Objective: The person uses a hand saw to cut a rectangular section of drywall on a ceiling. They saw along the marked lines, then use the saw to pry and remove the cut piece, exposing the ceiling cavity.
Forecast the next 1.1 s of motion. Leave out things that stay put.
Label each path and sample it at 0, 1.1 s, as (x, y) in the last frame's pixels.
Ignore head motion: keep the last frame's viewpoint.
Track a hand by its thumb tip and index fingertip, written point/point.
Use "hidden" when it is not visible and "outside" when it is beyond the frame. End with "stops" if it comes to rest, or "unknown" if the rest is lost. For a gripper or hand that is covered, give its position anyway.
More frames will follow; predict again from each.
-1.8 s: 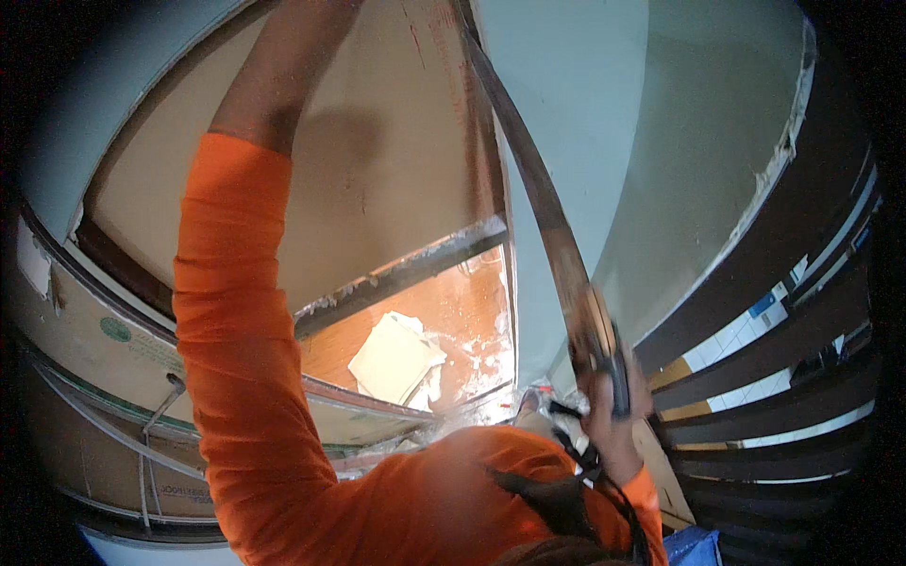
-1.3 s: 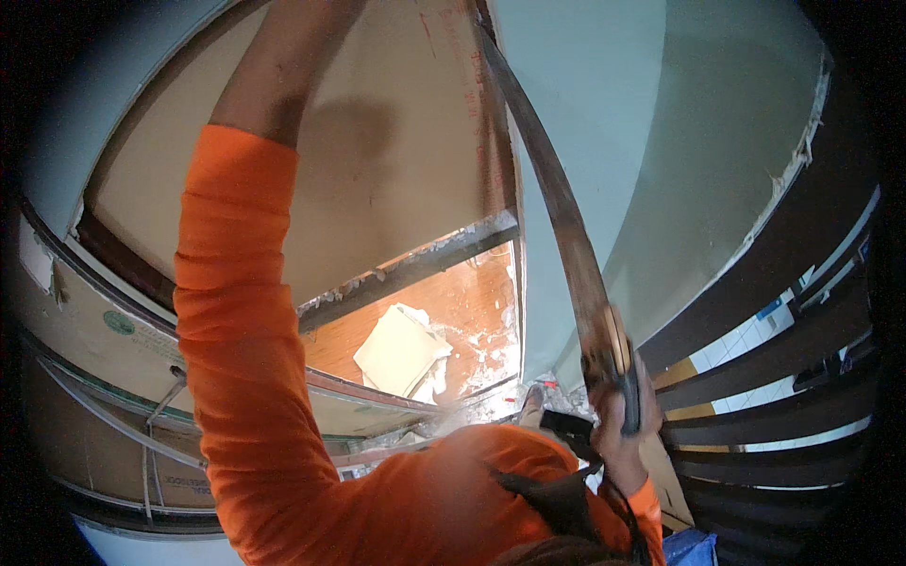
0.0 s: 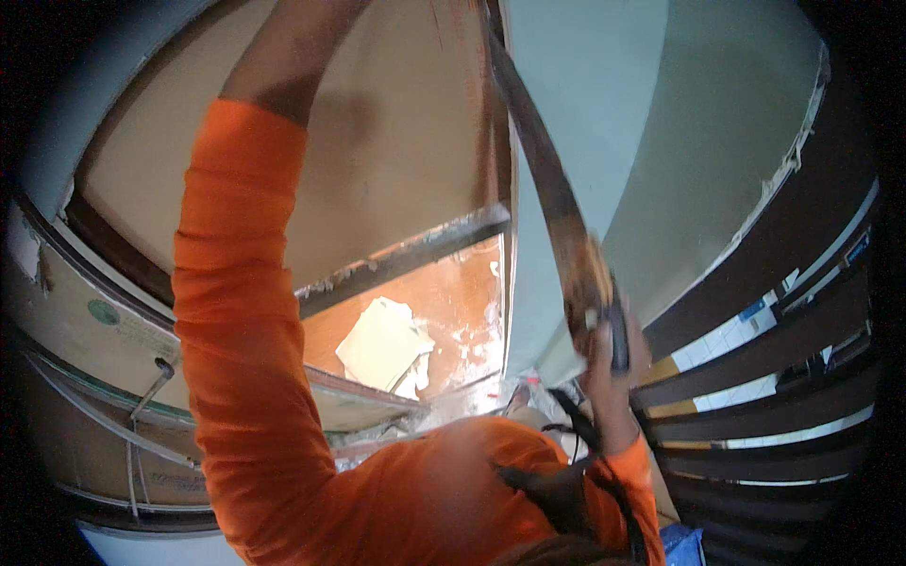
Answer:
hand saw with wooden handle: (561, 226) (571, 252)
right hand: (597, 326)/(609, 297) (604, 381)/(614, 341)

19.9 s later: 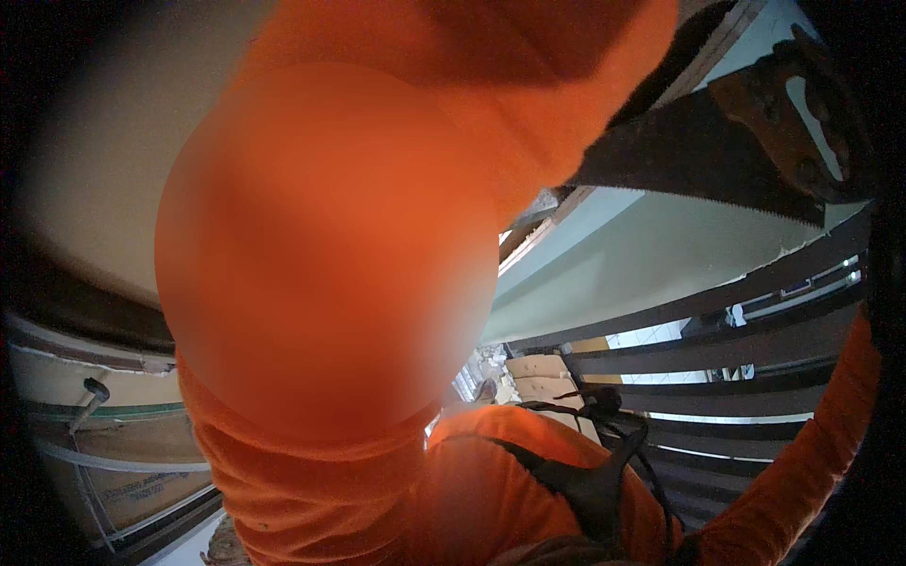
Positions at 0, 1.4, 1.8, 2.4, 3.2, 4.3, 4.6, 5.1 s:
hand saw with wooden handle: (708, 144) (683, 143) (707, 248) (705, 383) (572, 261) (649, 344) (654, 343) (662, 325)

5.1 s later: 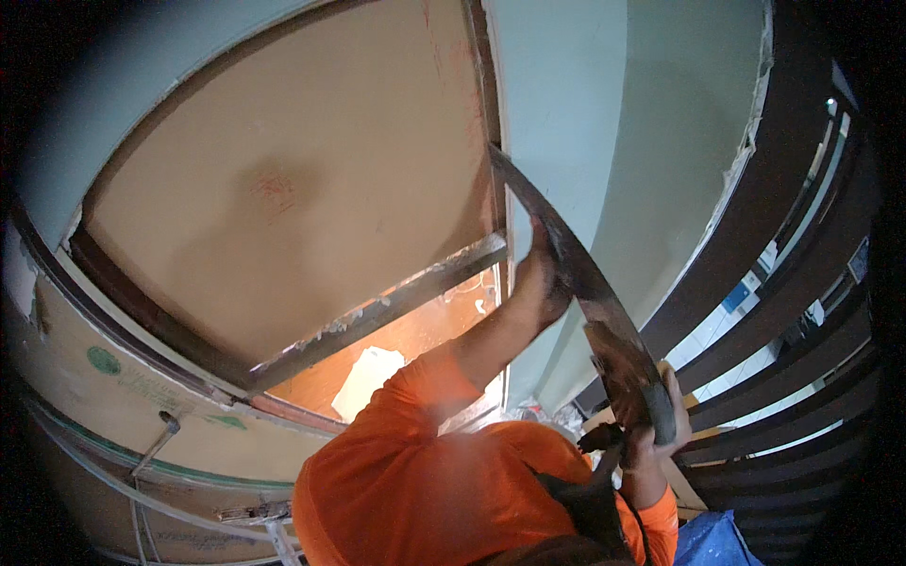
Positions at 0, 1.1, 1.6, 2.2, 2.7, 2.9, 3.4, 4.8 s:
hand saw with wooden handle: (596, 300) (551, 199) (547, 152) (563, 114) (567, 125) (566, 83) (569, 83) (582, 38)
left hand: (535, 216)/(567, 229) (534, 185)/(563, 195) (529, 125)/(551, 140) (365, 20)/outside (225, 41)/outside (228, 35)/outside (232, 37)/outside (240, 22)/outside
right hand: (653, 425)/(669, 365) (606, 302)/(617, 249) (589, 227)/(599, 183) (602, 203)/(613, 157) (604, 209)/(619, 164) (598, 181)/(615, 138) (595, 165)/(610, 128) (621, 81)/(629, 59)

